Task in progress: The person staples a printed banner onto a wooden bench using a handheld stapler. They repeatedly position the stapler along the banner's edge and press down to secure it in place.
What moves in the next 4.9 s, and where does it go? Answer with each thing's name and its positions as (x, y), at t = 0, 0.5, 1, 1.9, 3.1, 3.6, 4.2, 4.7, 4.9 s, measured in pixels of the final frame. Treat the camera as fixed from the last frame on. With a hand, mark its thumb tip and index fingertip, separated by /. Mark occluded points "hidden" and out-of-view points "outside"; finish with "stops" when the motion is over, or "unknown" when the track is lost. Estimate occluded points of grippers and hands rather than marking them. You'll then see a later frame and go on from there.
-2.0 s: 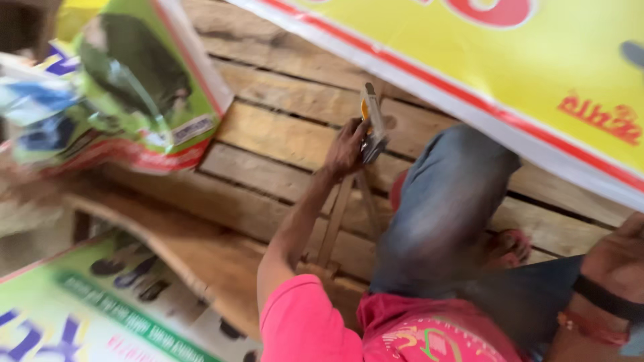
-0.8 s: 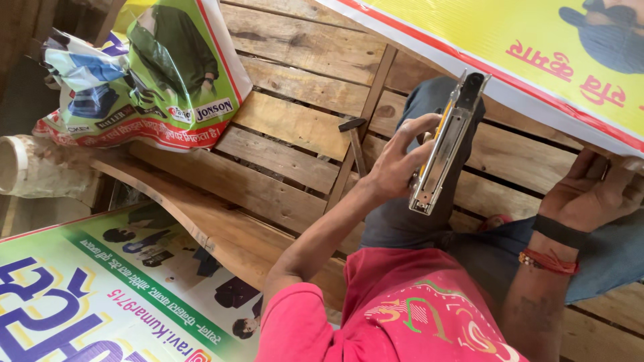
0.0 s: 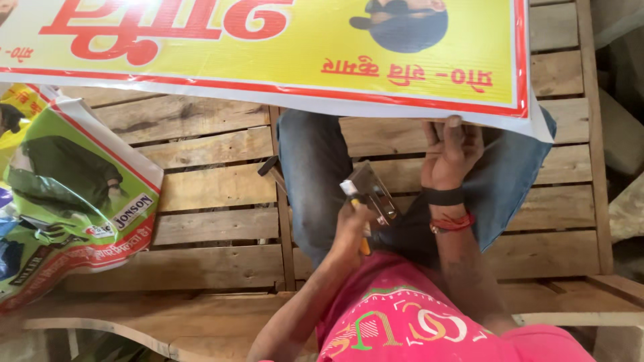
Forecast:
metal staple gun with yellow handle: (368, 199) (402, 169) (415, 154) (417, 151) (375, 173) (375, 173) (366, 183) (406, 158) (406, 157)
yellow banner with red lettering: (252, 45) (256, 48) (254, 48) (252, 54) (283, 51) (284, 54) (294, 69) (292, 66) (290, 66)
left hand: (370, 209)/(373, 201) (405, 200)/(389, 160) (408, 189)/(400, 143) (424, 163)/(409, 158) (392, 197)/(390, 178) (392, 197)/(389, 180) (380, 206)/(376, 183) (405, 194)/(393, 148) (407, 185)/(395, 145)
right hand: (454, 120)/(461, 106) (447, 125)/(447, 117) (439, 123)/(431, 126) (438, 125)/(431, 134) (460, 126)/(459, 119) (420, 109)/(422, 107) (431, 128)/(436, 139) (425, 127)/(428, 120) (423, 127)/(425, 122)

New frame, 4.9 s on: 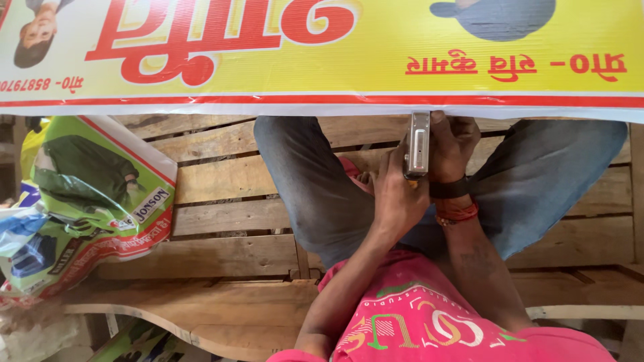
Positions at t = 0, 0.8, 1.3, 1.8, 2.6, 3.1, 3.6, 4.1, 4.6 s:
metal staple gun with yellow handle: (418, 146) (379, 170) (384, 168) (388, 171) (409, 160) (417, 146) (419, 143) (419, 143) (393, 163)
yellow banner with red lettering: (292, 52) (288, 51) (351, 54) (351, 58) (350, 61) (349, 60) (347, 59) (344, 58) (340, 56)
left hand: (419, 175)/(406, 134) (399, 185)/(397, 171) (392, 192)/(391, 180) (398, 196)/(393, 171) (409, 194)/(394, 152) (419, 186)/(400, 141) (427, 177)/(413, 143) (432, 153)/(420, 140) (412, 178)/(402, 179)
right hand: (436, 113)/(439, 106) (441, 107)/(453, 108) (592, 101)/(571, 99) (449, 112)/(447, 120) (439, 111)/(449, 97) (436, 111)/(441, 110) (432, 109)/(436, 112) (434, 114)/(442, 104) (431, 113)/(443, 101)

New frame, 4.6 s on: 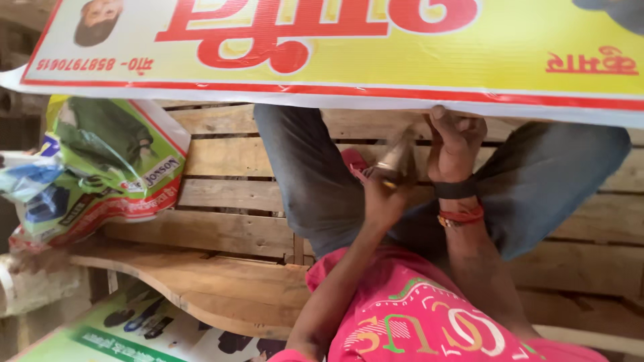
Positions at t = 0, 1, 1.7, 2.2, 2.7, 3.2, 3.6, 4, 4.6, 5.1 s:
metal staple gun with yellow handle: (396, 159) (391, 144) (417, 140) (420, 137) (415, 140) (381, 158) (382, 161) (381, 161) (386, 189) (377, 168)
yellow banner with red lettering: (357, 45) (362, 44) (360, 46) (359, 45) (364, 48) (420, 42) (408, 51) (406, 51) stops
left hand: (412, 176)/(403, 176) (401, 171)/(401, 153) (415, 178)/(405, 132) (427, 160)/(414, 137) (421, 159)/(411, 144) (402, 173)/(399, 165) (400, 181)/(393, 176) (402, 182)/(398, 174) (402, 202)/(401, 191) (399, 200)/(396, 169)
right hand: (439, 112)/(453, 102) (448, 110)/(464, 99) (441, 106)/(447, 101) (439, 105)/(446, 99) (438, 109)/(443, 108) (568, 100)/(587, 89) (542, 111)/(545, 108) (442, 118)/(441, 121) (441, 115)/(444, 127) (435, 118)/(461, 112)

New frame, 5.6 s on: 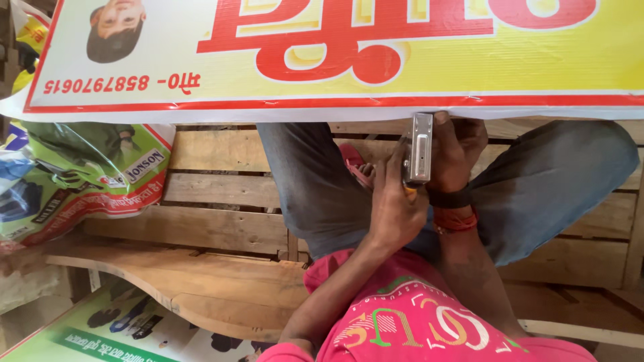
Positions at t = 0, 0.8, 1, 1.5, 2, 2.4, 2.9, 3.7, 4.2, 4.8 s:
metal staple gun with yellow handle: (420, 150) (414, 144) (411, 140) (364, 155) (367, 164) (364, 163) (371, 172) (402, 147) (399, 141) (383, 138)
yellow banner with red lettering: (408, 52) (409, 55) (406, 53) (425, 35) (435, 35) (445, 32) (444, 40) (430, 48) (429, 47) (413, 48)
left hand: (415, 192)/(399, 141) (425, 155)/(417, 142) (427, 145)/(419, 137) (386, 175)/(381, 152) (381, 190)/(377, 176) (378, 190)/(377, 172) (388, 199)/(389, 178) (403, 188)/(383, 137) (410, 168)/(391, 137) (396, 146)/(385, 138)
right hand: (439, 113)/(447, 104) (430, 111)/(439, 102) (429, 112)/(440, 101) (451, 101)/(474, 93) (537, 92)/(559, 83) (453, 110)/(447, 105) (429, 110)/(436, 105) (416, 111)/(454, 80) (415, 111)/(443, 84) (397, 109)/(429, 83)

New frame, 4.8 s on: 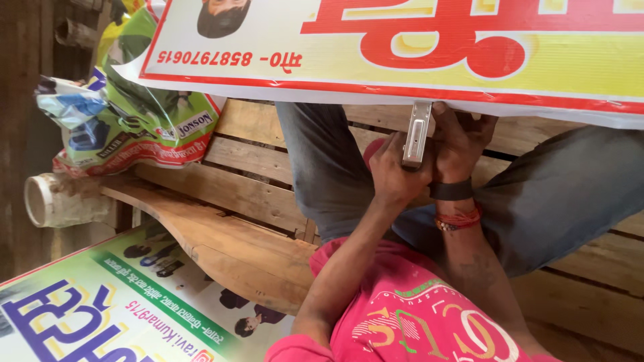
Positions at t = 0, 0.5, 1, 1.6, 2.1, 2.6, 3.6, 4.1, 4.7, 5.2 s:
metal staple gun with yellow handle: (417, 135) (402, 145) (395, 170) (392, 146) (376, 165) (379, 160) (389, 151) (416, 139) (413, 135) (388, 158)
yellow banner with red lettering: (468, 48) (479, 43) (485, 41) (471, 33) (462, 37) (453, 37) (452, 40) (460, 41) (462, 42) (454, 45)
left hand: (428, 145)/(419, 136) (417, 162)/(417, 155) (403, 185)/(408, 168) (404, 135)/(405, 135) (390, 194)/(386, 165) (389, 197)/(389, 160) (393, 183)/(389, 150) (412, 180)/(402, 134) (429, 142)/(420, 126) (400, 189)/(403, 168)
right hand: (438, 108)/(478, 88) (455, 105)/(503, 80) (464, 96)/(513, 75) (445, 108)/(496, 81) (439, 107)/(498, 86) (440, 111)/(442, 109) (430, 109)/(451, 96) (440, 106)/(440, 108) (436, 110)/(439, 109) (437, 107)/(444, 110)

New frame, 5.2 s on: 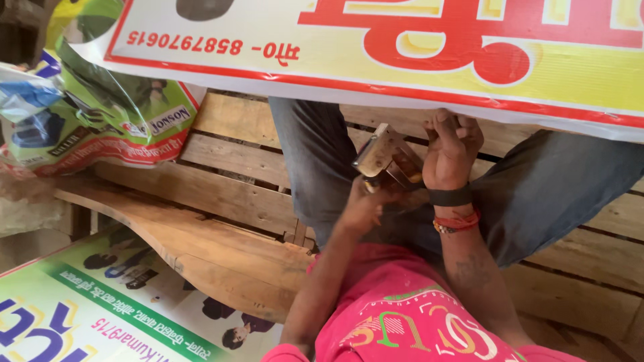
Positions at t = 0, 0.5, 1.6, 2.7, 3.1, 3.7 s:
metal staple gun with yellow handle: (386, 161) (389, 214) (391, 193) (383, 209) (362, 188) (392, 189)
yellow banner with red lettering: (473, 52) (447, 56) stops
left hand: (400, 193)/(401, 171) (381, 233)/(397, 213) (378, 209)/(388, 188) (360, 215)/(372, 202) (375, 213)/(387, 193) (354, 240)/(374, 199)
right hand: (441, 112)/(449, 116) (424, 180)/(418, 170) (487, 234)/(468, 224) (449, 244)/(449, 206) (338, 223)/(339, 177) (406, 186)/(395, 161)

